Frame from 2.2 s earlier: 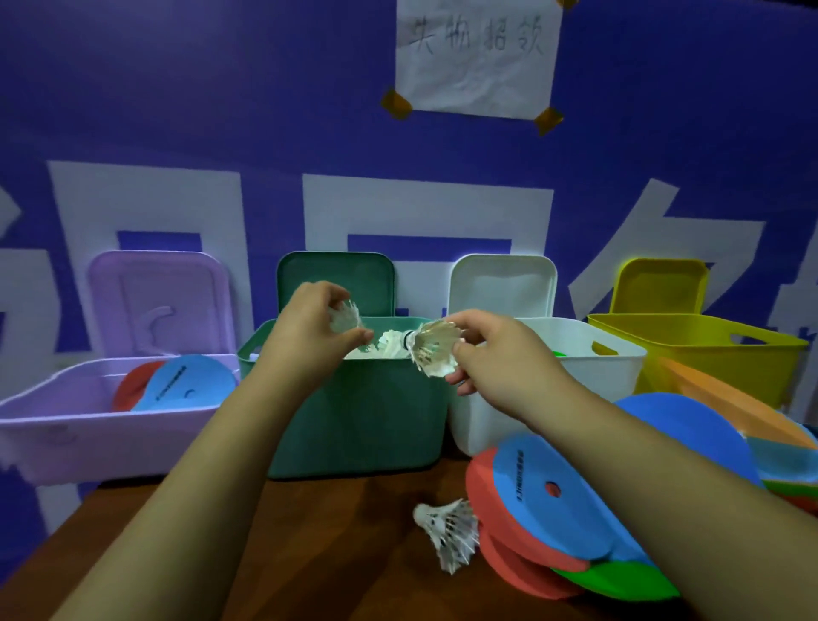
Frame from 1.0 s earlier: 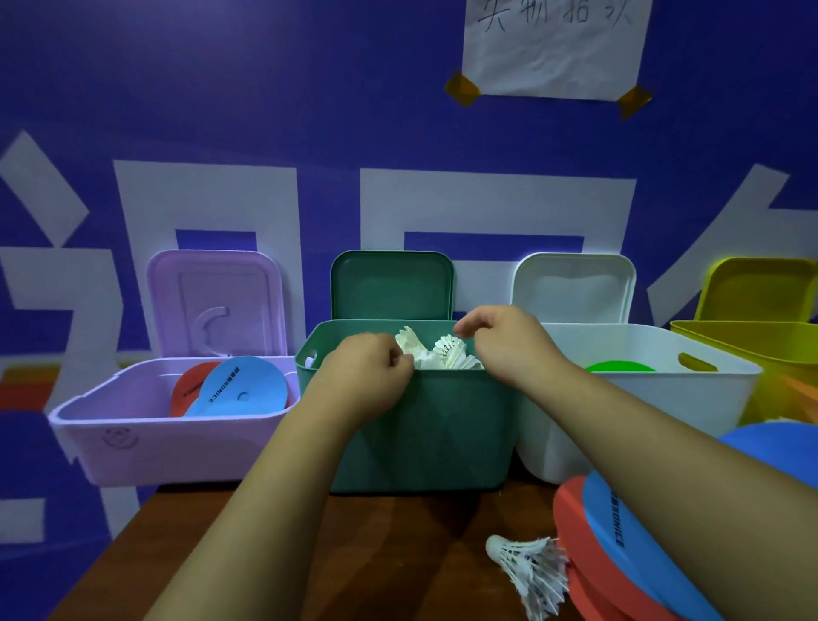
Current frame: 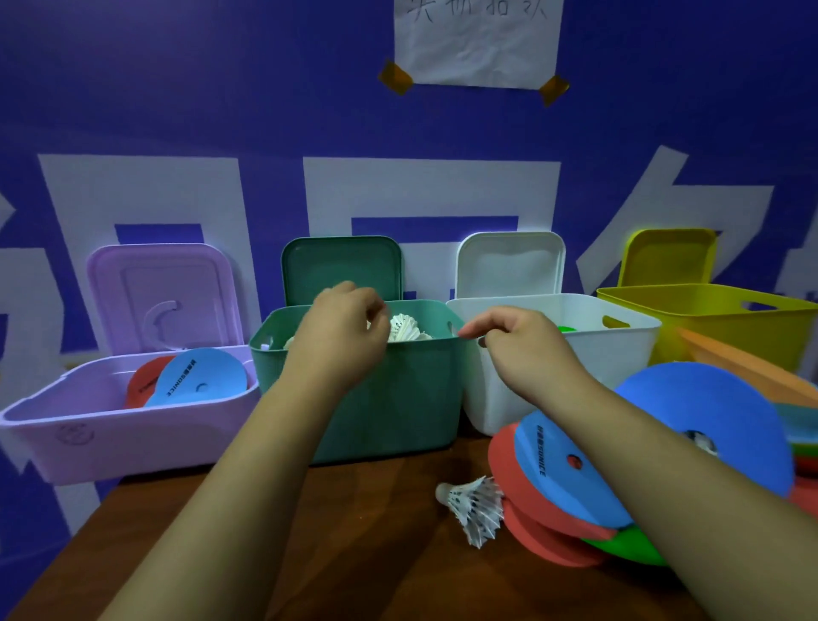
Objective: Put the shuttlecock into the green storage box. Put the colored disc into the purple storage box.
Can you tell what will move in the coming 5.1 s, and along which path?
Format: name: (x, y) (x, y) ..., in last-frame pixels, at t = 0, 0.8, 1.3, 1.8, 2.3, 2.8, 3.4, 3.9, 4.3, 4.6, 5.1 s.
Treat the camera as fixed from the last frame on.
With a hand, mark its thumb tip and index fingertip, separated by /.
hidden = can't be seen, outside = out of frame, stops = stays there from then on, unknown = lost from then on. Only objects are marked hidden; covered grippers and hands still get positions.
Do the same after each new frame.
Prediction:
flat red disc: (518, 484) (518, 484) (515, 440) (485, 389) (443, 324) (293, 289) (231, 369) stops
flat light blue disc: (571, 466) (571, 466) (574, 454) (568, 423) (530, 368) (381, 364) (250, 445) (236, 365) (183, 373) stops
left hand: (379, 312)/(383, 319) (536, 471)/(510, 411) (509, 407)/(518, 404) (466, 357)/(481, 354) (401, 308)/(407, 294) (223, 293)/(226, 275) (122, 387)/(124, 366) (91, 443)/(78, 405) (98, 442)/(97, 419) (179, 439)/(187, 435) (446, 471)/(474, 479)
right hand: (501, 338)/(463, 333) (689, 464)/(650, 447) (578, 519)/(584, 454) (594, 463)/(595, 482) (583, 362)/(568, 351) (421, 365)/(405, 350) (284, 432)/(263, 422) (252, 383)/(234, 367) (212, 431)/(193, 417) (284, 456)/(253, 450) (591, 491)/(565, 485)

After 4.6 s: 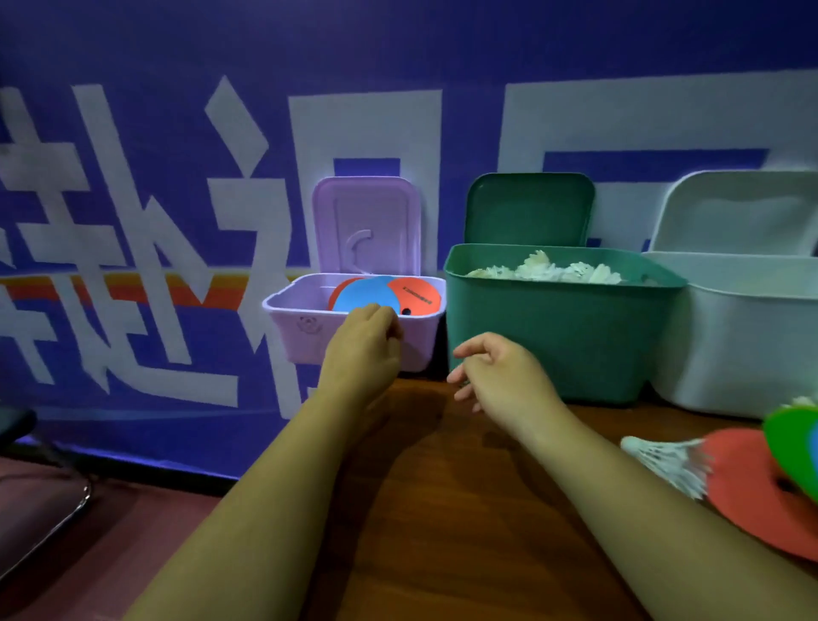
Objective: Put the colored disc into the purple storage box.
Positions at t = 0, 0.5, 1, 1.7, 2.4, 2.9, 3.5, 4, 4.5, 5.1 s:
flat light blue disc: outside outside outside outside outside (796, 342) (722, 316) (464, 297) (384, 295) (384, 295)
blue saucer cone disc: outside outside outside outside outside outside (729, 288) stops
left hand: (388, 340)/(393, 338) (659, 420)/(695, 435) outside outside outside (817, 370)/(817, 351) (748, 337)/(753, 318) (472, 309)/(468, 282) (386, 306)/(383, 258) (488, 383)/(513, 391)
right hand: (479, 371)/(454, 360) outside outside outside outside outside outside (514, 370)/(499, 340) (484, 412)/(468, 411) (579, 382)/(558, 383)

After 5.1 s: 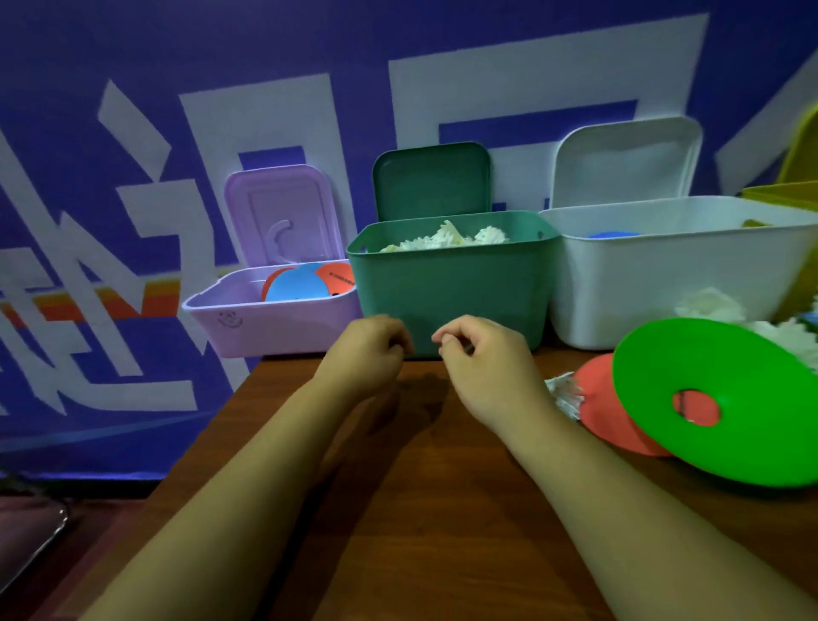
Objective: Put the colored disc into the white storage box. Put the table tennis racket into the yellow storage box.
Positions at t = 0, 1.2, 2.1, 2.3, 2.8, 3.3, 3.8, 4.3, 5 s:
green saucer cone disc: (713, 402) (664, 368) (657, 287) (671, 201) hidden hidden hidden hidden hidden
yellow saucer cone disc: hidden outside (759, 385) (752, 369) (786, 351) (805, 166) (725, 221) hidden hidden
flat red disc: (611, 407) (611, 407) (611, 407) (611, 407) (611, 407) (611, 407) (611, 407) (636, 405) (807, 286)
left hand: (387, 350)/(410, 354) (607, 347)/(597, 348) (584, 306)/(589, 318) (612, 245)/(625, 247) (616, 249)/(613, 225) (607, 258)/(623, 258) (607, 256)/(622, 261) (607, 257)/(617, 268) (668, 318)/(669, 320)
right hand: (451, 336)/(434, 340) outside outside outside outside outside (746, 328)/(721, 314) (669, 376)/(680, 354) outside

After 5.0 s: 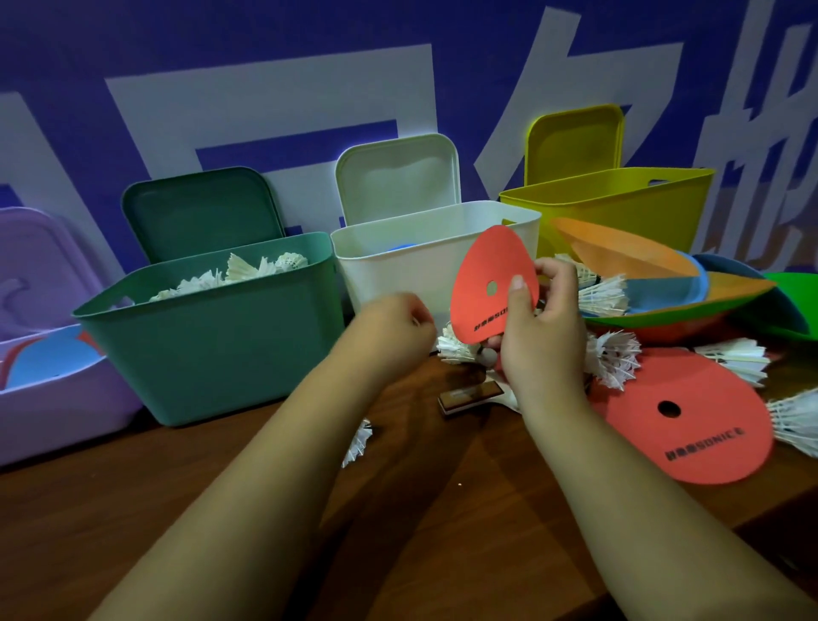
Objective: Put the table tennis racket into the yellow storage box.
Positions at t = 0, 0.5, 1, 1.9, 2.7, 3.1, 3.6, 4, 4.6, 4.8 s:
flat red disc: (493, 286) (495, 283) (461, 299) (389, 325) (382, 302) (350, 273) (203, 312) (11, 327) (70, 351) (70, 351)
table tennis racket: (498, 391) (501, 383) (487, 392) (469, 396) (499, 369) (401, 350) (306, 388) (203, 366) (88, 365) (98, 361)
left hand: (425, 327)/(430, 327) (467, 396)/(454, 386) (425, 360)/(424, 356) (340, 319)/(350, 307) (325, 298)/(335, 281) (293, 279)/(307, 267) (137, 304)/(148, 295) outside outside (16, 361)/(24, 341)
right hand: (520, 276)/(524, 267) (529, 274)/(532, 267) (501, 283)/(505, 277) (470, 395)/(442, 381) (455, 385)/(435, 367) (374, 355)/(360, 326) (299, 284)/(301, 275) (161, 243)/(179, 217) (63, 249)/(77, 218) (77, 237)/(91, 213)

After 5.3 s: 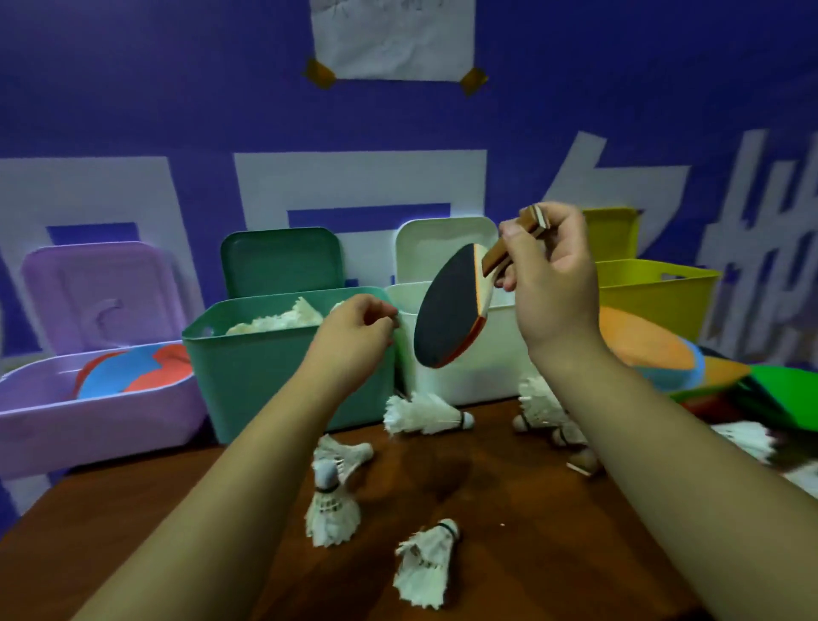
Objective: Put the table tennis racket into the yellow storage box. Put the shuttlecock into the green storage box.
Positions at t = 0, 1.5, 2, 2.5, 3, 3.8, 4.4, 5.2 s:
orange saucer cone disc: (643, 339) (637, 339) (601, 321) (510, 272) (471, 302) hidden hidden hidden
white shuttlecock: (343, 456) (343, 456) (343, 456) (343, 456) (343, 456) (343, 448) (292, 353) (268, 315)
white shuttlecock: (331, 506) (331, 506) (331, 506) (331, 506) (331, 506) (331, 506) (370, 420) (374, 360)
left hand: (383, 321)/(396, 313) (587, 333)/(575, 313) (572, 268)/(561, 276) (430, 285)/(424, 285) (354, 401)/(357, 396) (327, 452)/(327, 457) (272, 353)/(279, 353) (307, 413)/(319, 403)
right hand: (513, 227)/(520, 222) (635, 278)/(611, 277) (658, 313)/(663, 301) (568, 282)/(562, 289) (483, 322)/(465, 321) (348, 469)/(329, 446) (373, 410)/(381, 394) (384, 385)/(396, 371)

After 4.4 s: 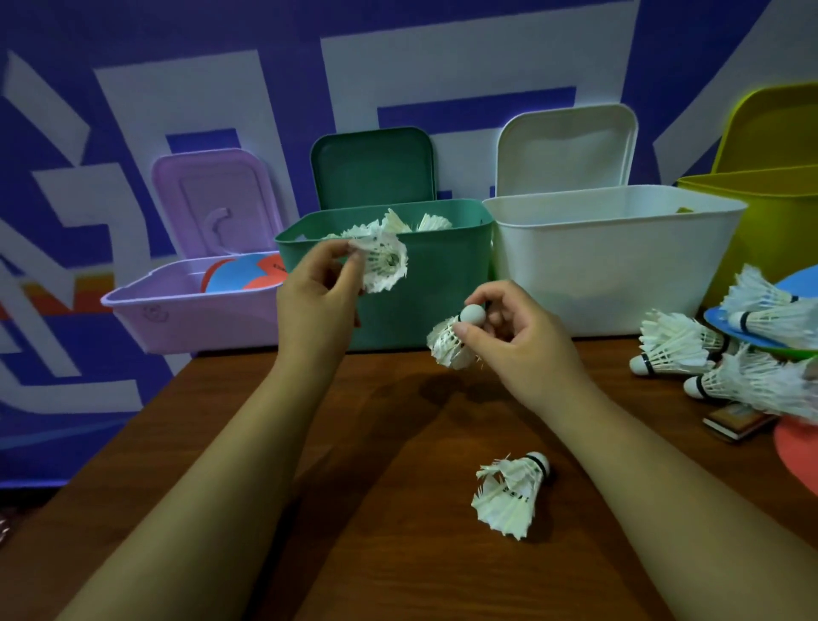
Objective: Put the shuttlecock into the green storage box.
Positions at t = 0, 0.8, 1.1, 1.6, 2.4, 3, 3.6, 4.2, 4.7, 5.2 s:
white shuttlecock: (377, 260) (355, 221) (355, 221) (355, 221) (355, 221) hidden hidden hidden hidden hidden
white shuttlecock: (456, 338) (466, 275) (479, 200) (466, 221) stops
white shuttlecock: (491, 341) (491, 341) (491, 341) (491, 341) (469, 311) (397, 199) hidden hidden hidden hidden
white shuttlecock: (518, 342) (518, 342) (518, 342) (518, 342) (512, 317) (461, 298) (469, 280) (329, 212) (349, 215) (332, 203)
white shuttlecock: (545, 349) (545, 349) (545, 349) (545, 349) (545, 349) hidden hidden (513, 327) (528, 354) (502, 341)
left hand: (355, 255)/(362, 256) (391, 326)/(404, 317) (424, 353)/(436, 350) (438, 359)/(460, 342) (450, 330)/(459, 311) (371, 226)/(379, 213) (449, 276)/(465, 255) (321, 253)/(315, 213) (351, 236)/(338, 193) (307, 202)/(308, 204)
right hand: (460, 326)/(471, 309) (475, 300)/(490, 284) (481, 221)/(493, 204) (504, 272)/(484, 270) (516, 310)/(517, 309) (480, 291)/(486, 287) (490, 278)/(496, 275) (496, 322)/(490, 317) (523, 340)/(511, 328) (480, 327)/(497, 335)

